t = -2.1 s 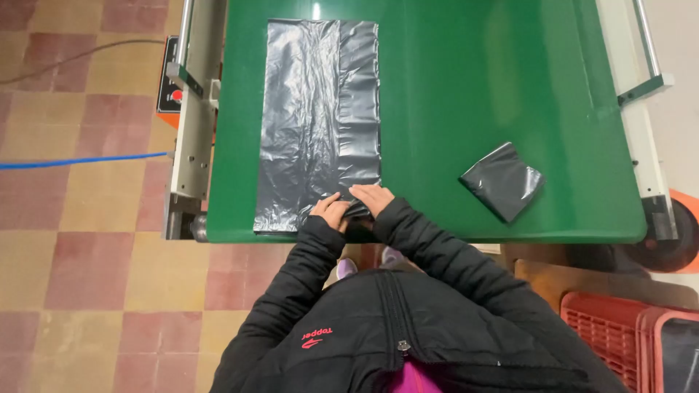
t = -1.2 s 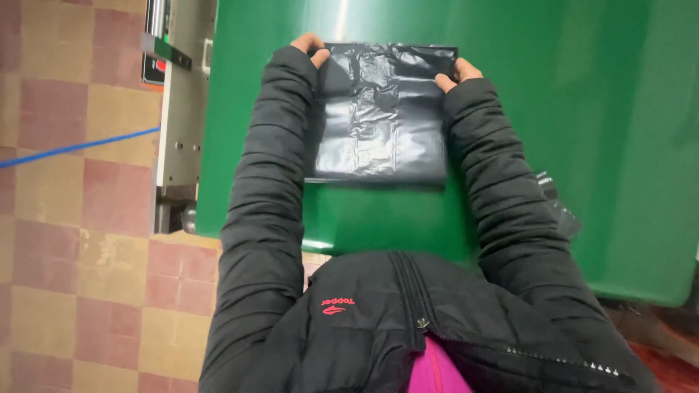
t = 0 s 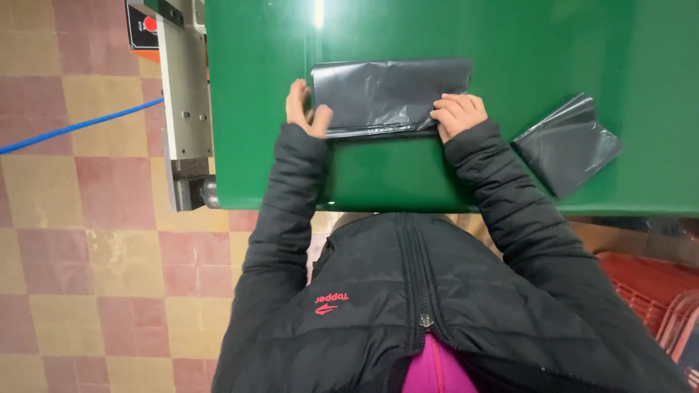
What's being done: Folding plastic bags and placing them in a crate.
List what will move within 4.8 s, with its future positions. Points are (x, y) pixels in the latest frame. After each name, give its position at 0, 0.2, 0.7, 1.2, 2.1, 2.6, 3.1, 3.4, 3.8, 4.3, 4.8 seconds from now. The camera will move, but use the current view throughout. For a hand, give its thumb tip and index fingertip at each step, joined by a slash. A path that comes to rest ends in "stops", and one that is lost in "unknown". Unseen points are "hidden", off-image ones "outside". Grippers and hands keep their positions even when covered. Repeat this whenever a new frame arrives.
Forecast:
black plastic bag: (390, 98) (402, 103) (451, 116) (505, 124) (591, 112) (591, 140) outside (604, 266) (637, 290) stops
black plastic bag: (568, 145) (568, 145) (568, 145) (568, 145) (541, 112) (546, 133) (686, 286) (560, 255) hidden hidden hidden
black plastic bag: hidden hidden hidden hidden hidden hidden hidden hidden hidden outside (592, 14)
left hand: (325, 108)/(313, 80) (352, 146)/(352, 128) (408, 97)/(410, 115) (452, 102)/(447, 91) (523, 85)/(509, 73) (506, 109)/(509, 94) (585, 214)/(605, 196) (514, 195)/(523, 177) (513, 197)/(520, 179) (503, 195)/(510, 178) (464, 139)/(484, 116)
right hand: (442, 121)/(435, 113) (436, 125)/(429, 106) (430, 173)/(421, 149) (478, 141)/(482, 128) (577, 110)/(612, 99) (565, 128)/(649, 99) outside (582, 264)/(593, 266) (611, 262)/(618, 270) (567, 240)/(584, 230) unknown

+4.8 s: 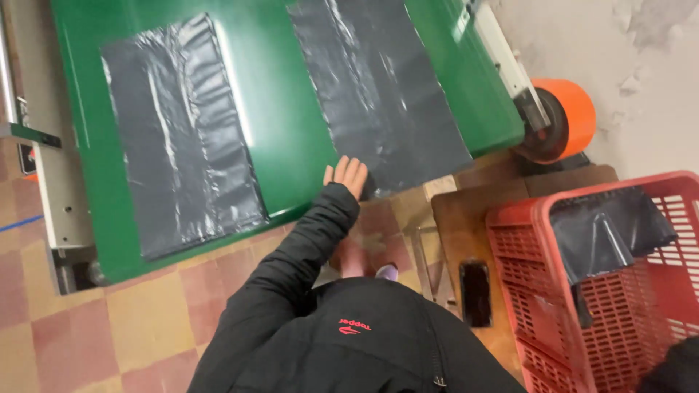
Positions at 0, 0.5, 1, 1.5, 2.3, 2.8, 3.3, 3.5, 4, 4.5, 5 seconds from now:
black plastic bag: (377, 87) (380, 94) (389, 102) (380, 109) (389, 104) (409, 103) (411, 119) (404, 123) (422, 114) stops
black plastic bag: (180, 136) (180, 136) (180, 136) (180, 136) (180, 136) (180, 136) (180, 136) (180, 136) (252, 150) (284, 139) (302, 124)
left hand: (357, 185)/(361, 165) (378, 184)/(385, 176) (338, 88)/(333, 91) (328, 92)/(316, 90) (330, 122)/(342, 125) (378, 164)/(377, 161) (385, 122)/(378, 128) (375, 127)/(365, 128) (285, 220)/(270, 188) (252, 223)/(253, 216) (233, 85)/(228, 86)

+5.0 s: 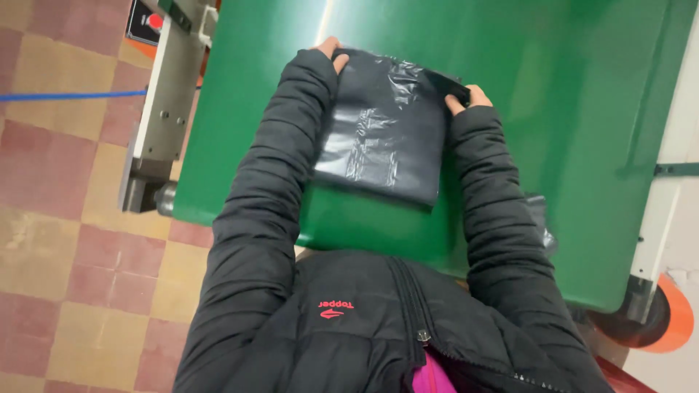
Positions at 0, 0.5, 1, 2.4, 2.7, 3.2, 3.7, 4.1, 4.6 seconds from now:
black plastic bag: (540, 222) (540, 222) (540, 222) (540, 222) (540, 222) (492, 190) (531, 241) (593, 369) (486, 336)
black plastic bag: (388, 126) (379, 129) (368, 145) (430, 177) (511, 207) (502, 189) (543, 242) (617, 376) (497, 339)
left hand: (346, 58)/(337, 50) (349, 61)/(336, 44) (281, 87)/(317, 97) (422, 166)/(414, 152) (496, 187)/(489, 175) (484, 164)/(474, 150) (511, 221)/(530, 214) (582, 317)/(622, 313) (557, 302)/(583, 294)
right hand: (447, 100)/(458, 92) (428, 93)/(441, 76) (412, 178)/(408, 172) (419, 203)/(425, 193) (516, 211)/(537, 203) (509, 196)/(534, 192) (534, 232)/(558, 215) outside (497, 351)/(498, 348)

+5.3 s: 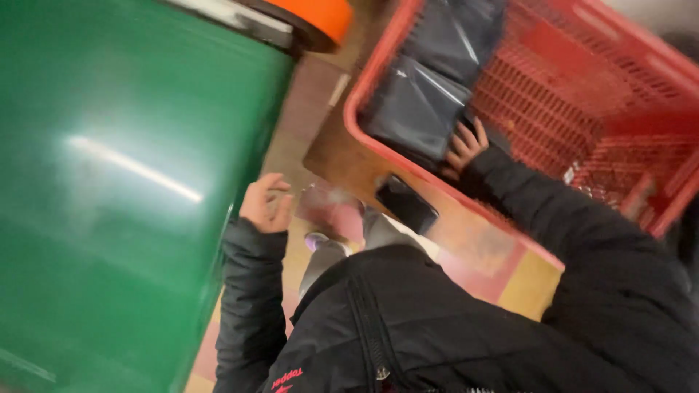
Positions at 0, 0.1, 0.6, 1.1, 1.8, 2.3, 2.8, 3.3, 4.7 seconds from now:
black plastic bag: (481, 147) (488, 141) (511, 188) hidden hidden hidden hidden hidden hidden
black plastic bag: hidden hidden outside (134, 146) (165, 163) (153, 148) (139, 137) (137, 148) (164, 119)
left hand: (287, 195)/(275, 173) (279, 201)/(266, 181) (248, 244)/(216, 226) (248, 236)/(223, 216) (204, 267)/(207, 253) (75, 184)/(78, 176) (61, 170)/(70, 167) (111, 185)/(146, 158) (140, 132)/(142, 140)
right hand: (450, 168)/(455, 149) (448, 168)/(452, 151) (455, 153)/(453, 137) (301, 175)/(297, 158) (358, 102)/(356, 80) (124, 37)/(149, 60) unknown

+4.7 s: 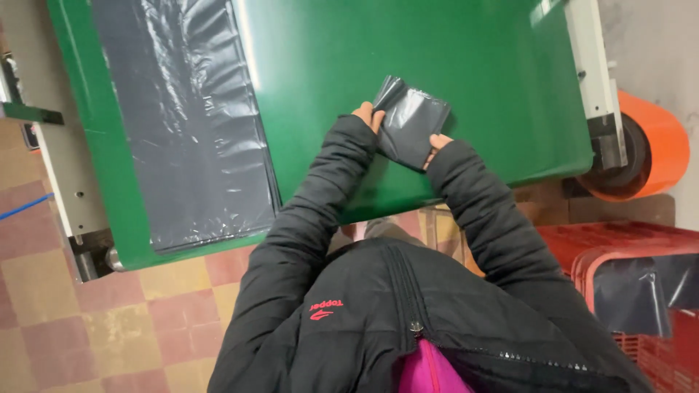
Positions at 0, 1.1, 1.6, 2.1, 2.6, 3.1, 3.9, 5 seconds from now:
black plastic bag: (411, 123) (435, 140) (435, 140) (435, 140) (435, 140) (435, 140) (435, 140) (372, 108)
black plastic bag: (188, 109) (272, 122) (295, 135) (290, 125) (288, 118) (288, 135) (326, 134) (370, 106)
left hand: (382, 113)/(368, 114) (300, 233)/(294, 221) (202, 152)/(199, 145) (190, 74)/(180, 69) (180, 94)/(227, 94) (224, 163)/(195, 134) (284, 126)/(281, 118) (354, 83)/(342, 79)
right hand: (435, 132)/(423, 129) (323, 223)/(316, 204) (342, 144)/(342, 129) (288, 66)/(291, 33) (283, 72)/(278, 59) (308, 151)/(299, 147) (333, 145)/(332, 136) (396, 92)/(419, 80)

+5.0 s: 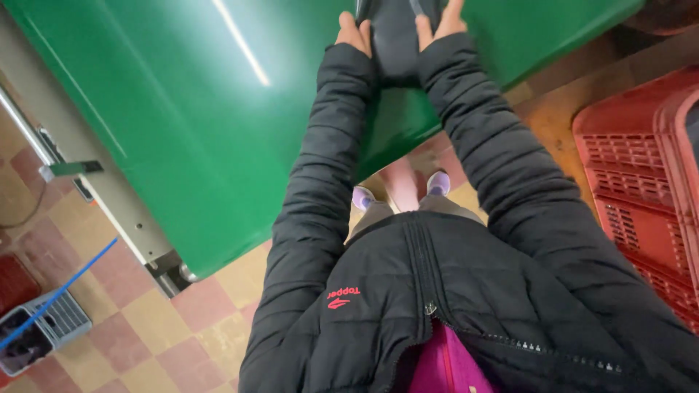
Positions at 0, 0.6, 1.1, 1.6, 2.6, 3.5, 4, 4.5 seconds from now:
black plastic bag: (395, 46) (393, 91) (697, 194) (602, 211) hidden hidden hidden hidden
black plastic bag: (395, 39) (388, 85) outside (613, 206) hidden hidden hidden hidden
black plastic bag: hidden hidden hidden hidden outside outside outside (431, 6)
left hand: (367, 21)/(352, 21) (378, 71)/(369, 60) (471, 162)/(476, 136) (415, 159)/(415, 138) (398, 169)/(388, 175) (442, 157)/(441, 150) outside outside
right hand: (420, 15)/outside (400, 82)/(423, 25) outside (653, 225)/(659, 226) (533, 52)/(556, 33) (614, 35)/outside outside outside

